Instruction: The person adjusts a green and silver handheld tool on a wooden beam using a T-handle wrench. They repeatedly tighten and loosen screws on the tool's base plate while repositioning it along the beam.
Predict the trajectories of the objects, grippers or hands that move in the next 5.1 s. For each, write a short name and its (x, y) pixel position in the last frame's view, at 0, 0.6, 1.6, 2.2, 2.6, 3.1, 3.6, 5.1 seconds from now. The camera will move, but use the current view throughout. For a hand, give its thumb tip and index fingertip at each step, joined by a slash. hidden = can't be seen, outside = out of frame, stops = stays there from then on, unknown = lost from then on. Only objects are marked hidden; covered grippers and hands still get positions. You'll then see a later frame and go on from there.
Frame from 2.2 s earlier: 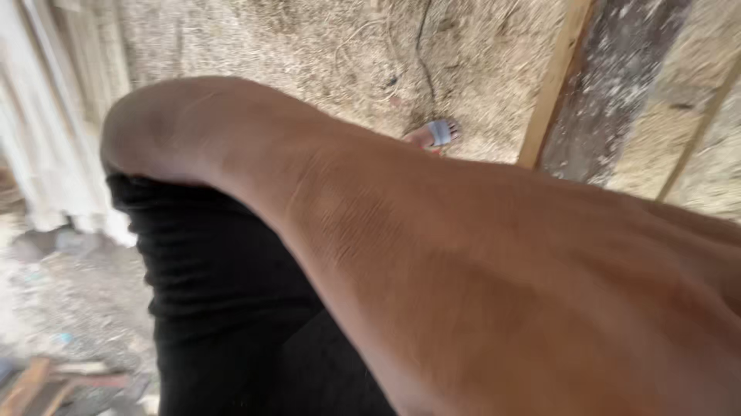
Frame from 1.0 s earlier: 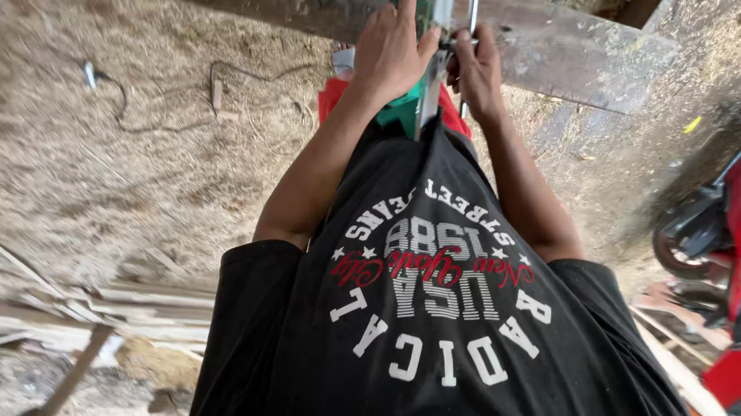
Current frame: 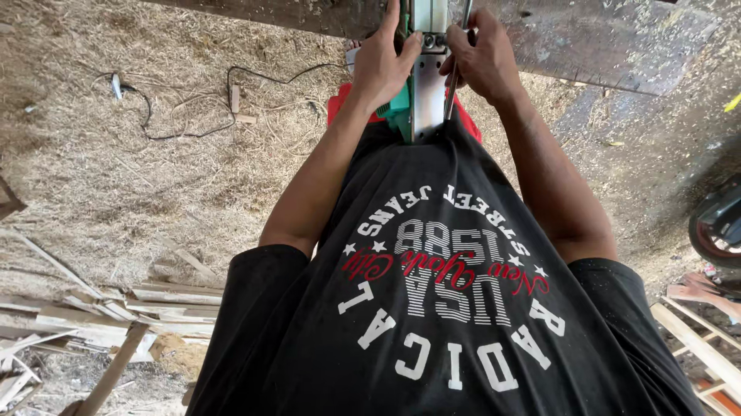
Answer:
green and silver electric planer: (421, 69) (406, 51) (404, 42) (398, 52) (384, 52) (394, 56) (373, 58) (418, 82)
metal T-handle wrench: (460, 46) (452, 4) (439, 8) outside (413, 12) outside (371, 13) (443, 10)
left hand: (417, 37)/outside (409, 37)/outside (403, 17)/outside (412, 27)/outside (398, 30)/outside (398, 23)/outside (378, 32)/outside (425, 27)/outside
right hand: (456, 26)/(463, 33) (429, 12)/(451, 15) outside/(441, 9) (413, 2)/(432, 2) (402, 31)/(418, 25) (392, 3)/(419, 0) (392, 39)/(397, 18) outside

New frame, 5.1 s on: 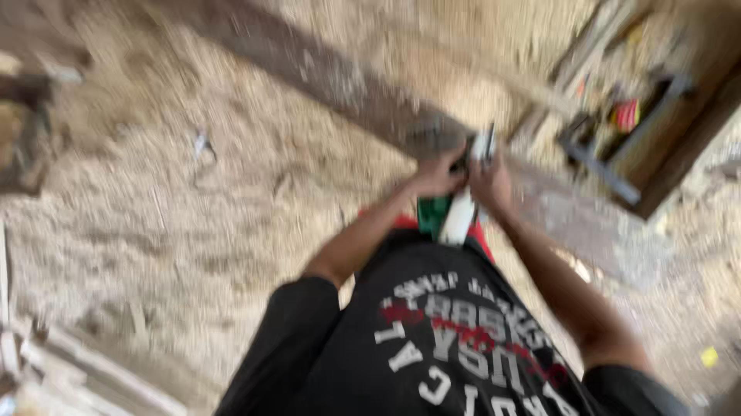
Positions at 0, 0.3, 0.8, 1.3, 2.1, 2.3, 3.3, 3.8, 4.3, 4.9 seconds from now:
green and silver electric planer: (455, 196) (451, 180) (442, 162) (455, 175) (457, 164) stops
metal T-handle wrench: (487, 156) (482, 145) (480, 142) (502, 164) (485, 154) (483, 154) (486, 156) (499, 162) (496, 159) (492, 156)
left hand: (470, 163)/(468, 123) (462, 162)/(457, 115) (459, 144)/(459, 111) (462, 152)/(462, 121) (466, 144)/(469, 110) stops
right hand: (470, 136)/(485, 129) (465, 145)/(479, 149) (490, 167)/(462, 163) (516, 142)/(493, 146) (487, 147)/(485, 148) (486, 148)/(486, 139) (492, 151)/(498, 141) (501, 152)/(496, 158) (491, 163)/(490, 151) (497, 148)/(495, 149)

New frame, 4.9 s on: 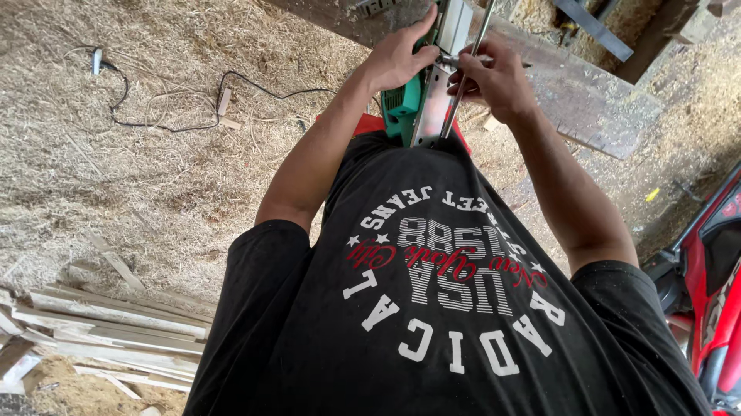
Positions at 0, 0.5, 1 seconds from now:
right hand: (471, 52)/(468, 55) (455, 60)/(461, 51) (476, 53)/(467, 58)

